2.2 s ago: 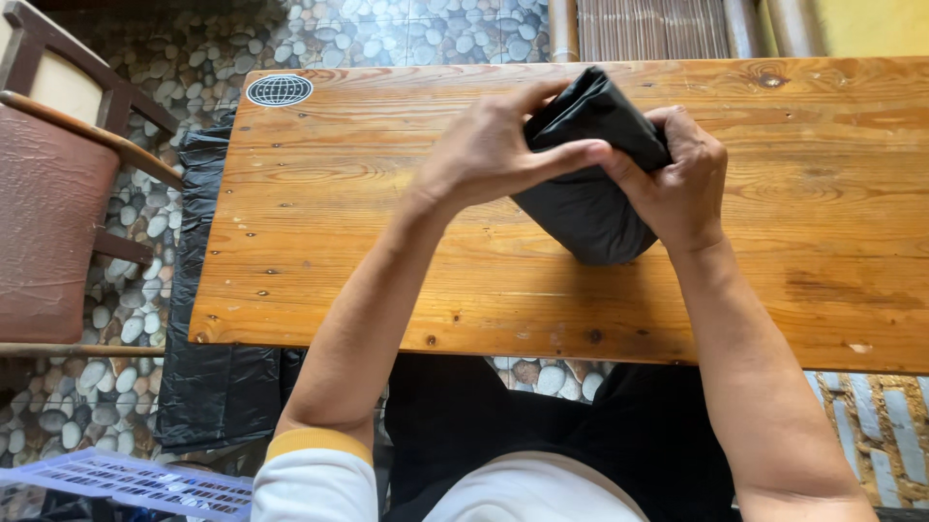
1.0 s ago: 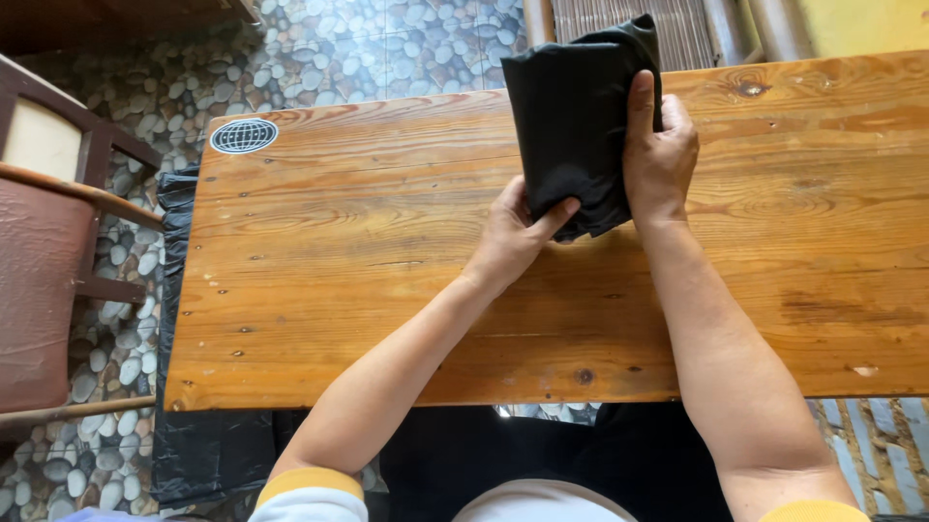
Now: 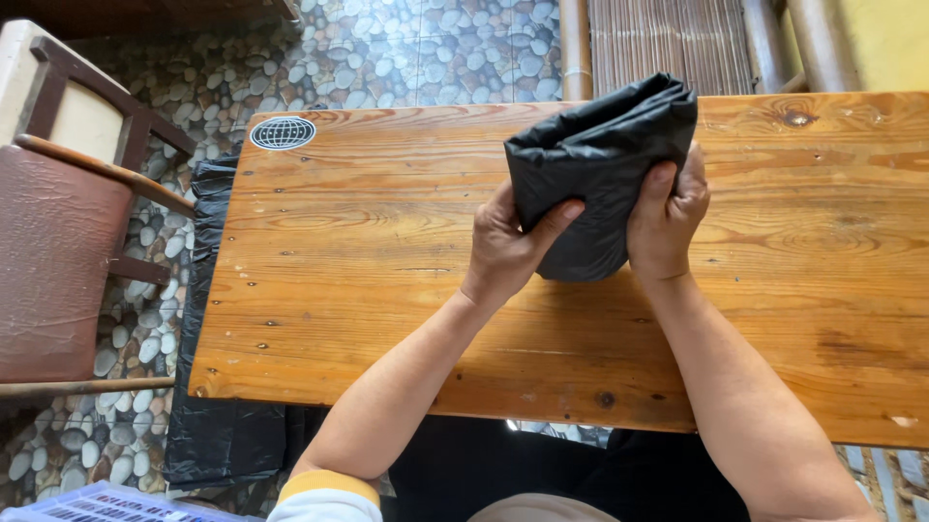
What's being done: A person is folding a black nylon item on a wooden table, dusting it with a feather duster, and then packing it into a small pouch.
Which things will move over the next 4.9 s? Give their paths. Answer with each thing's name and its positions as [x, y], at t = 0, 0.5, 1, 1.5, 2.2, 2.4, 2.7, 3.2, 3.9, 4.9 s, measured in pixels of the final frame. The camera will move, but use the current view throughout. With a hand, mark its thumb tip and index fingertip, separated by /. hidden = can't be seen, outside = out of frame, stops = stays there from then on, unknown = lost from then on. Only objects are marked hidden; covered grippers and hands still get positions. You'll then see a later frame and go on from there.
folded black nylon bundle: [599, 174] [572, 197] [584, 243] [581, 229] [579, 215] [573, 219] [572, 223] [576, 221] [559, 229] [557, 224]
left hand: [575, 213]/[561, 190] [529, 191]/[522, 157] [571, 220]/[558, 178] [523, 186]/[528, 198] [511, 177]/[518, 197] [510, 176]/[514, 195] [503, 181]/[514, 191] [505, 182]/[514, 189] [495, 177]/[491, 183] [539, 176]/[503, 180]
right hand: [670, 166]/[655, 169] [631, 193]/[639, 182] [570, 232]/[615, 192] [648, 176]/[692, 120] [647, 168]/[643, 198] [653, 170]/[642, 200] outside outside [539, 187]/[551, 169] [549, 176]/[572, 171]

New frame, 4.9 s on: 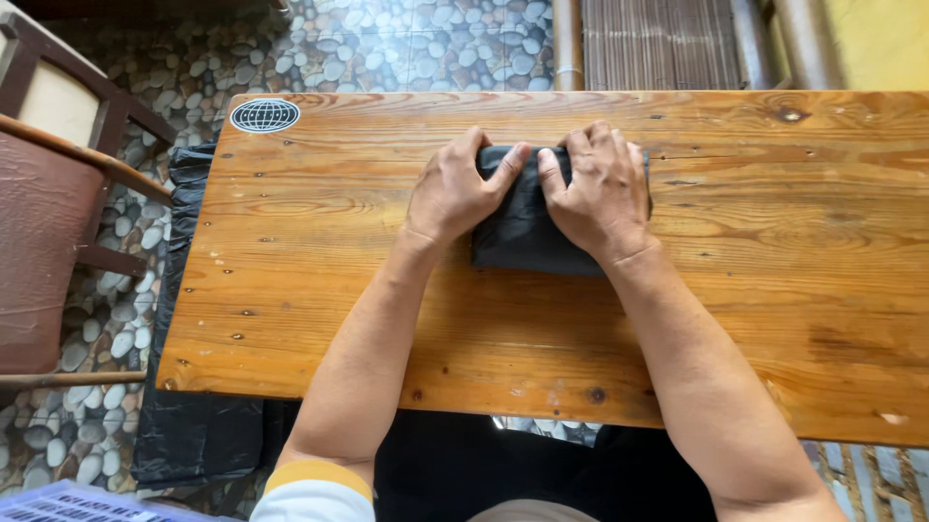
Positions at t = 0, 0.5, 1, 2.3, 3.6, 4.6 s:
folded black nylon bundle: [549, 215] [554, 209] [564, 202] [555, 160] [570, 147] [554, 150]
left hand: [531, 164]/[494, 168] [522, 162]/[499, 128] [519, 157]/[492, 125] [501, 126]/[485, 120] [484, 127]/[485, 156] [471, 121]/[477, 121]
right hand: [542, 165]/[564, 161] [553, 157]/[577, 160] [587, 145]/[626, 163] [572, 145]/[617, 132] [591, 147]/[641, 126] [569, 155]/[603, 144]

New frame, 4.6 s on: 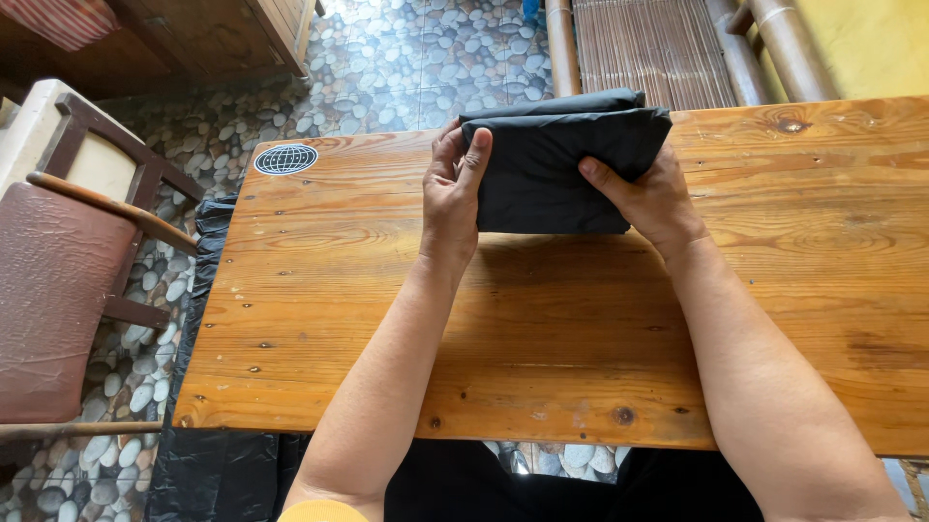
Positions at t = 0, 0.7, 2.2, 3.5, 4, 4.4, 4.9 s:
folded black nylon bundle: [562, 165] [564, 170] [575, 152] [559, 181] [556, 185] [552, 185] [582, 177]
left hand: [480, 141]/[485, 141] [510, 150]/[504, 159] [534, 178]/[515, 156] [508, 155]/[497, 170] [501, 158]/[489, 171] [496, 159]/[486, 168] [491, 170]/[487, 177]
right hand: [576, 169]/[609, 158] [570, 161]/[603, 158] [592, 173]/[611, 142] [598, 173]/[612, 136] [926, 194]/outside unknown

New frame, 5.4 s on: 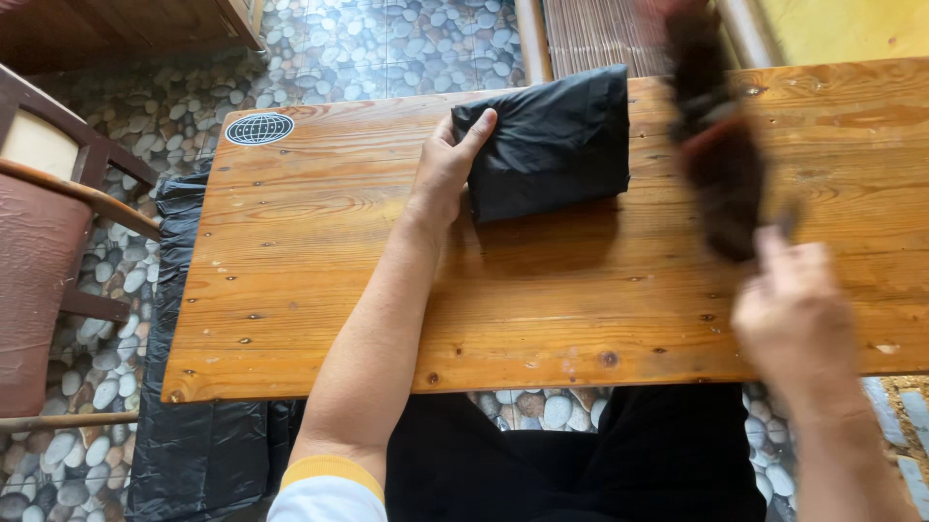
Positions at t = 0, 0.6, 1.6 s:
folded black nylon bundle: [549, 145] [585, 153] [561, 202]
feather duster: [716, 149] hidden [893, 124]
left hand: [494, 121]/[494, 122] [529, 138]/[522, 120] [554, 173]/[532, 138]

